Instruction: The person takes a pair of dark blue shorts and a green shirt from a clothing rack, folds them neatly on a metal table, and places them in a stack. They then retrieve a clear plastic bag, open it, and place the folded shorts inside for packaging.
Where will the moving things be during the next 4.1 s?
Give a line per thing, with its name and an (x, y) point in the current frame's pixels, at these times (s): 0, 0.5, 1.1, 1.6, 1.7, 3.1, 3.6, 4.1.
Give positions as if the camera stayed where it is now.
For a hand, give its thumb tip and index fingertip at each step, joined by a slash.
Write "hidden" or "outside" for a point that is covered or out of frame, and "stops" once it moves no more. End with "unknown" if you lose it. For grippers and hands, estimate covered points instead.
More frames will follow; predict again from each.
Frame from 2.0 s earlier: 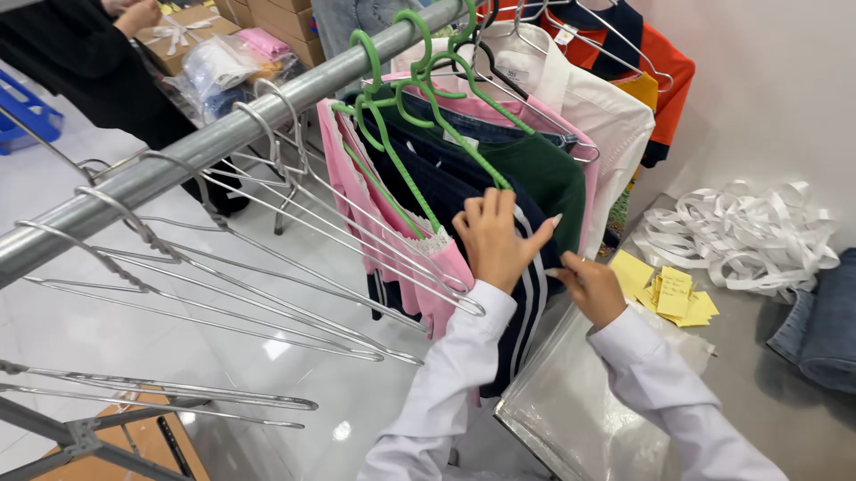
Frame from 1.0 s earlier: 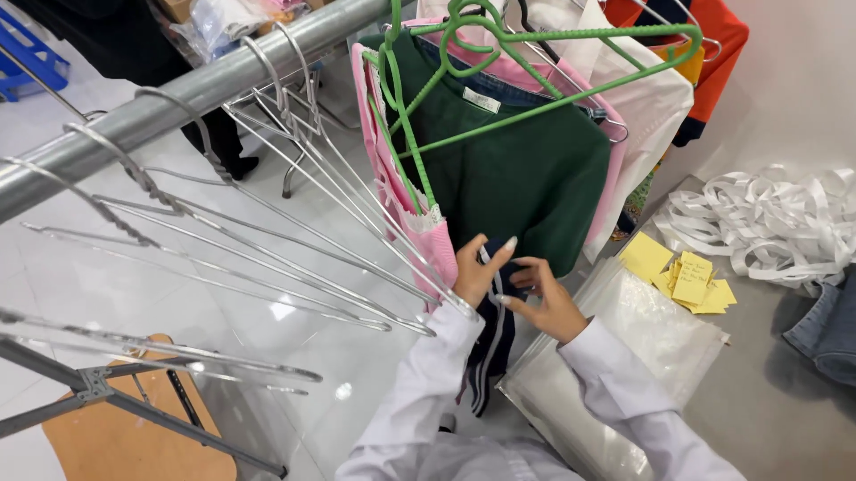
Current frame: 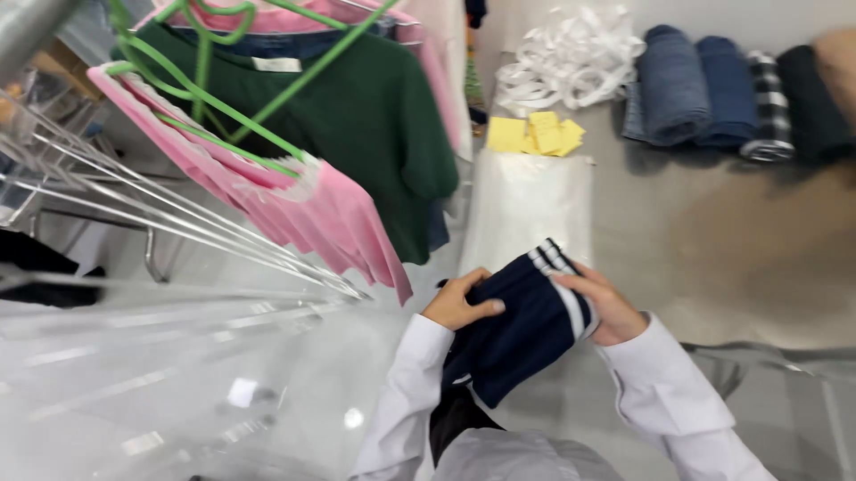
navy pants with white side stripes: (515, 325) (692, 450) outside outside outside outside (838, 385) (780, 323)
left hand: (504, 306)/(496, 285) (592, 359)/(594, 342) (741, 422)/(727, 393) (846, 431)/(772, 389) outside/(823, 429) outside/(849, 444) outside (781, 284)/(765, 256)
right hand: (550, 277)/(540, 258) outside outside outside outside outside outside (850, 297)/outside

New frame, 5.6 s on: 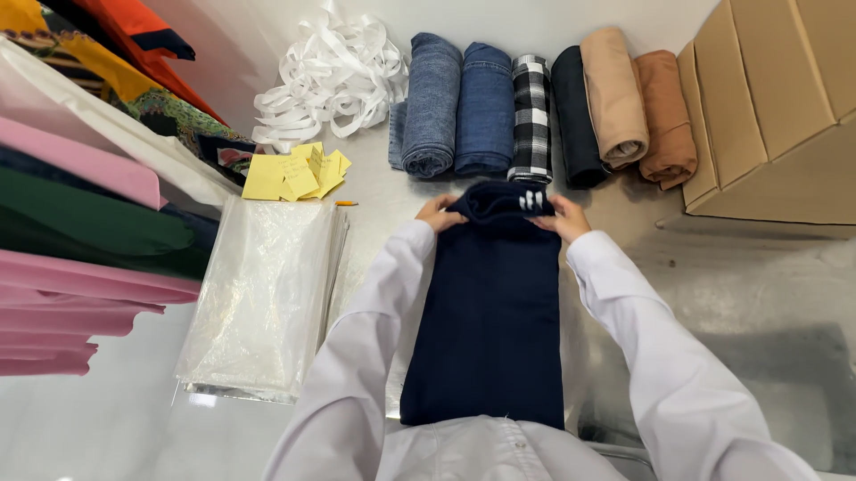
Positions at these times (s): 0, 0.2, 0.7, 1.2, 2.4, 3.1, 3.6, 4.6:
navy pants with white side stripes: (488, 310) (487, 318) (483, 321) (482, 328) (481, 342) (479, 332) stops
left hand: (468, 218)/(464, 202) (470, 217)/(465, 217) (463, 262)/(463, 219) (465, 253)/(464, 256) (451, 290)/(460, 253) (458, 254)/(465, 241) (453, 273)/(468, 240) (452, 272)/(463, 239)
right hand: (537, 217)/(539, 201) (543, 230)/(533, 222) (519, 262)/(532, 214) (524, 273)/(520, 259) (513, 308)/(509, 262) (520, 271)/(510, 241) (507, 278)/(504, 230) (499, 292)/(499, 239)

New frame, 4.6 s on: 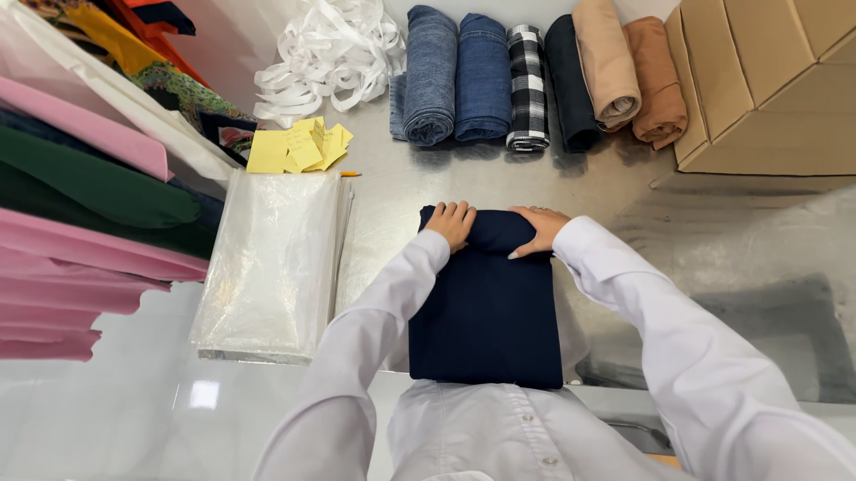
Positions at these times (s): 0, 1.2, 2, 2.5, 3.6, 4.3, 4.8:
left hand: (463, 244)/(472, 209) (462, 260)/(466, 233) (458, 236)/(463, 198) (461, 234)/(463, 224) (468, 272)/(458, 228) (455, 246)/(459, 208) (458, 237)/(463, 224)
right hand: (511, 258)/(507, 207) (512, 252)/(499, 212) (514, 243)/(510, 199) (518, 258)/(502, 213) (509, 285)/(497, 229) (506, 250)/(495, 201) (509, 258)/(495, 214)

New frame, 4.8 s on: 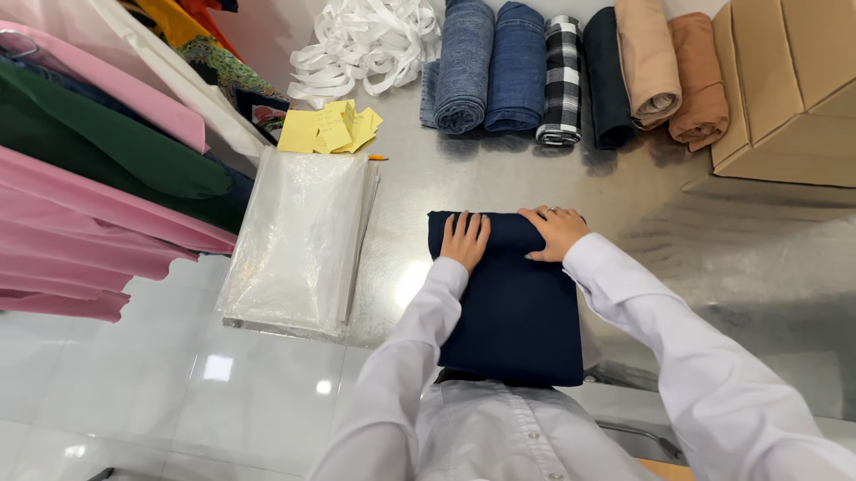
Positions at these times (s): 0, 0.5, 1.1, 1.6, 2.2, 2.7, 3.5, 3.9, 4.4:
navy pants with white side stripes: (510, 294) (510, 290) (508, 294) (510, 297) (508, 298) (523, 298) (525, 280) (530, 284) (513, 275)
left hand: (481, 229)/(488, 217) (476, 244)/(488, 205) (482, 249)/(496, 210) (486, 223)/(495, 212) (486, 268)/(492, 217) (494, 264)/(504, 231) (503, 273)/(497, 223) (498, 275)/(503, 229) (500, 293)/(498, 268)
right hand: (531, 255)/(520, 209) (534, 249)/(519, 207) (532, 263)/(522, 207) (526, 256)/(519, 207) (531, 270)/(516, 227) (536, 260)/(523, 217) (538, 269)/(526, 214) (547, 284)/(537, 231) (561, 296)/(557, 251)

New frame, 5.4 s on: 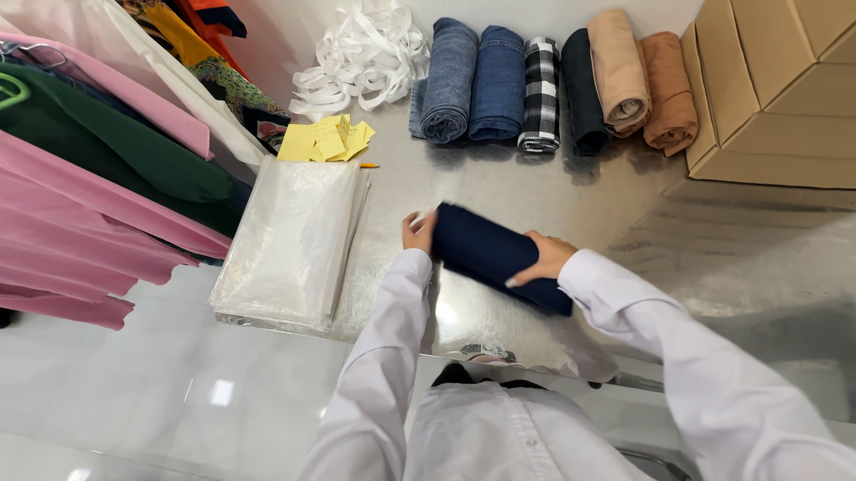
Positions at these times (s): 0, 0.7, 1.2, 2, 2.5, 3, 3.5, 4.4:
navy pants with white side stripes: (495, 255) (487, 157) (482, 45) (476, 51) (476, 51) (476, 51) (476, 51) hidden
dark green shirt: (120, 144) (120, 144) (120, 144) (120, 144) (120, 144) (120, 144) (120, 144) (78, 120)
left hand: (439, 208)/(420, 212) (506, 176)/(476, 170) (473, 41)/(457, 54) (432, 176)/(438, 177) (338, 228)/(346, 226) (110, 307)/(125, 300) (67, 293)/(84, 287) (74, 92)/(99, 91)
right hand: (509, 287)/(520, 240) (484, 210)/(520, 165) (467, 70)/(495, 39) (490, 125)/(489, 122) (375, 190)/(373, 186) (173, 280)/(179, 274) (111, 248)/(119, 245) (99, 87)/(84, 72)

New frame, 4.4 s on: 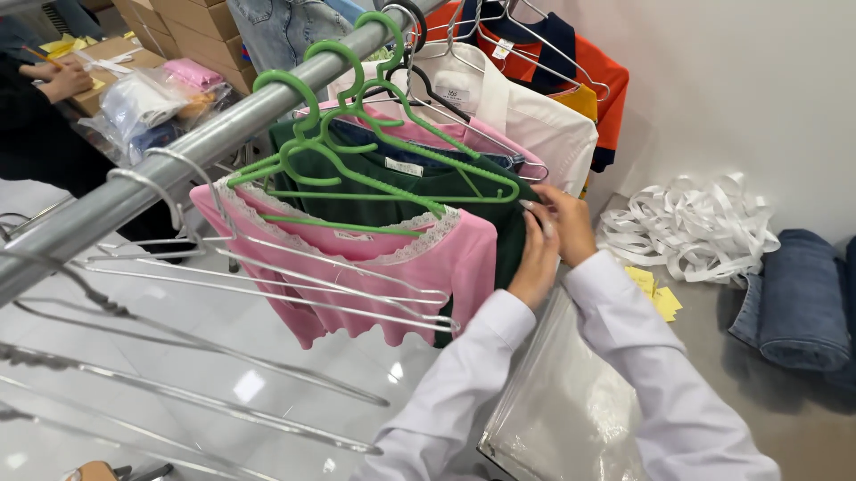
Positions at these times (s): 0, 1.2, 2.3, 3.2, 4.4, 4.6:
dark green shirt: (461, 207) (477, 238) (471, 266) (507, 342) outside outside
green plastic hanger: (395, 160) (406, 188) (381, 181) (402, 173) stops
green plastic hanger: (415, 127) (415, 127) (419, 158) (443, 141) stops
left hand: (557, 225)/(533, 211) (507, 244)/(484, 214) (503, 221)/(495, 245) (497, 288)/(481, 273) outside outside
right hand: (527, 203)/(525, 186) (536, 252)/(538, 251) (522, 272)/(521, 270) (512, 322)/(518, 311) outside outside

